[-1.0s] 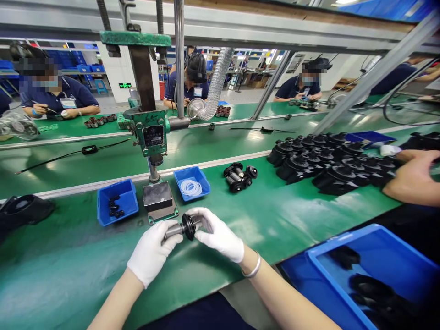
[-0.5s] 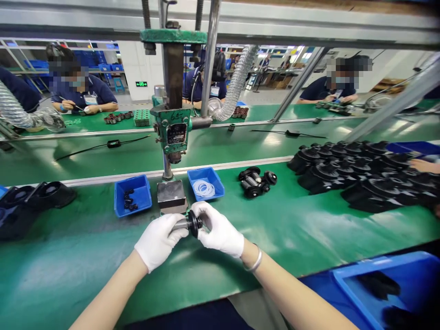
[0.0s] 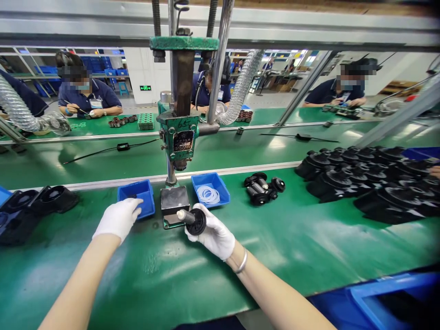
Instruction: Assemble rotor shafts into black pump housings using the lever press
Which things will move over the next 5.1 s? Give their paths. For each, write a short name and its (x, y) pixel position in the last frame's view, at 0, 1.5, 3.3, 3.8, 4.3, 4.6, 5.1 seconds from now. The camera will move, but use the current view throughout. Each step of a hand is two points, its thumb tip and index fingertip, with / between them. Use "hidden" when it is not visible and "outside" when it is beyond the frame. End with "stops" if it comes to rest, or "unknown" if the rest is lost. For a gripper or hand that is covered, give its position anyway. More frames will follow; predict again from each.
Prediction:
rotor shaft with black impeller: (193, 220) (194, 227) (198, 224) (199, 222) (196, 222) (194, 229) (203, 243)
black pump housing: (58, 199) (58, 199) (58, 199) (58, 199) (82, 216) (114, 249) (138, 258)
small black bushing: hidden (167, 219) (180, 218) (180, 216) (178, 217) (173, 225) (179, 238)
left hand: (141, 209)/(144, 203) (163, 216)/(166, 217) (184, 231)/(174, 204) (100, 207)/(91, 185) (93, 217)/(88, 214) (121, 250)/(121, 242) (118, 246)/(132, 236)
right hand: (202, 220)/(197, 213) (200, 233)/(204, 221) (206, 233)/(209, 221) (201, 224)/(207, 218) (198, 225)/(203, 218) (196, 231)/(202, 223) (207, 250)/(213, 234)

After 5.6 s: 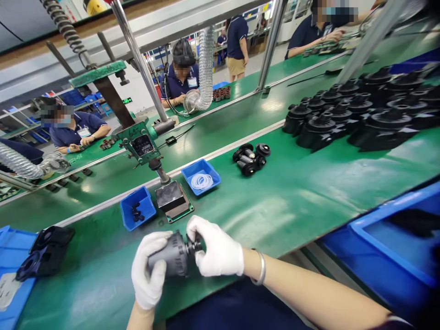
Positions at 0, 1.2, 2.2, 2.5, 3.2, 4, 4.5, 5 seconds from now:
rotor shaft with black impeller: (192, 247) (189, 237) (192, 232) (190, 228) (191, 224) (189, 230) (186, 231) (191, 232)
black pump housing: (170, 256) (193, 248) (198, 242) (194, 240) (198, 234) (195, 240) (190, 241) (196, 241)
left hand: (159, 258)/(161, 244) (203, 264)/(170, 224) (204, 250)/(171, 222) (202, 253)/(174, 222) (162, 251)/(153, 232) (166, 252)/(161, 233) (200, 244)/(171, 216) (202, 247)/(178, 218)
right hand: (204, 254)/(197, 239) (189, 255)/(178, 229) (204, 221)/(195, 217) (193, 257)/(179, 240) (200, 244)/(187, 236) (196, 251)/(180, 241) (191, 230)/(184, 218) (217, 206)/(210, 219)

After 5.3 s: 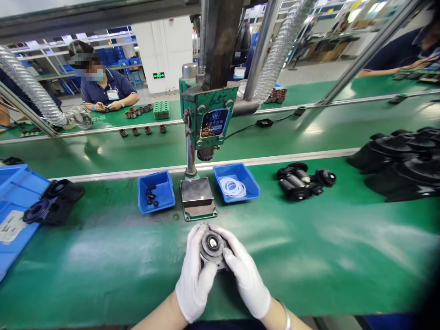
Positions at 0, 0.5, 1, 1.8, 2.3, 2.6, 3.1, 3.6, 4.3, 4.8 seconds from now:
rotor shaft with black impeller: (212, 243) (222, 248) (214, 239) (217, 235) (215, 236) (215, 236) (205, 229) (205, 230) (217, 240) (217, 239)
black pump housing: (213, 253) (223, 260) (215, 249) (215, 247) (215, 248) (213, 253) (208, 260) (209, 262) (217, 259) (218, 251)
left hand: (213, 257)/(205, 227) (209, 253)/(212, 231) (221, 253)/(198, 220) (231, 261)/(196, 221) (227, 266)/(197, 216) (223, 266)/(198, 218) (200, 244)/(195, 217) (201, 247)/(196, 217) (219, 276)/(205, 231) (141, 194)/(145, 186)
right hand: (224, 246)/(213, 226) (229, 254)/(219, 234) (257, 240)/(234, 230) (220, 271)/(209, 244) (220, 255)/(215, 227) (222, 247)/(216, 219) (252, 229)/(240, 222) (237, 234)/(228, 227) (218, 270)/(208, 248) (216, 262)/(209, 246)

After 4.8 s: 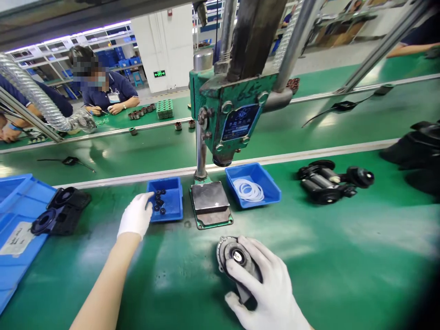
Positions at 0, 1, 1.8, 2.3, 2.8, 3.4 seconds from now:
left hand: (149, 202)/(152, 194) (164, 197)/(162, 197) (187, 224)/(180, 212) (187, 231)/(181, 218) (186, 228)/(179, 218) (183, 222)/(179, 212)

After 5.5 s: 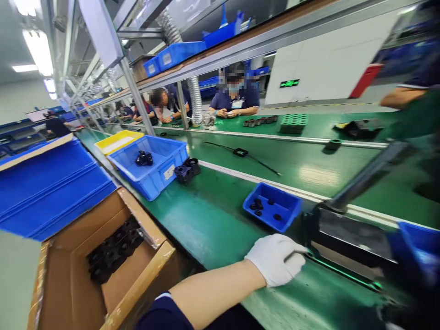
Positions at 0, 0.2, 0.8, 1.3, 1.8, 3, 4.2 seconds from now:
rotor shaft with black impeller: hidden outside outside outside outside (369, 318) (387, 326)
left hand: (302, 260)/(305, 252) (310, 273)/(317, 260) outside/(377, 289) outside/(378, 292) outside/(362, 284) outside/(338, 271) (338, 321)/outside

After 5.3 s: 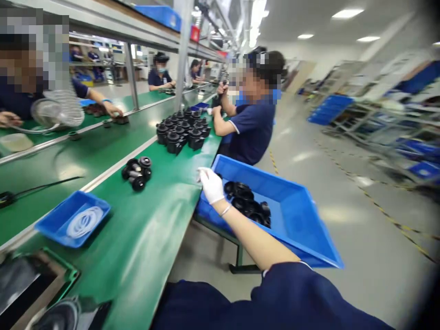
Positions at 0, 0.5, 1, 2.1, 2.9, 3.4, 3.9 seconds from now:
rotor shaft with black impeller: hidden hidden (53, 327) (65, 314) hidden hidden hidden
black pump cover with spout: hidden (234, 190) (153, 225) (68, 298) outside (48, 328) outside
right hand: (202, 170)/(196, 171) (226, 174)/(228, 171) (163, 216)/(162, 220) (61, 296)/(54, 282) outside outside unknown

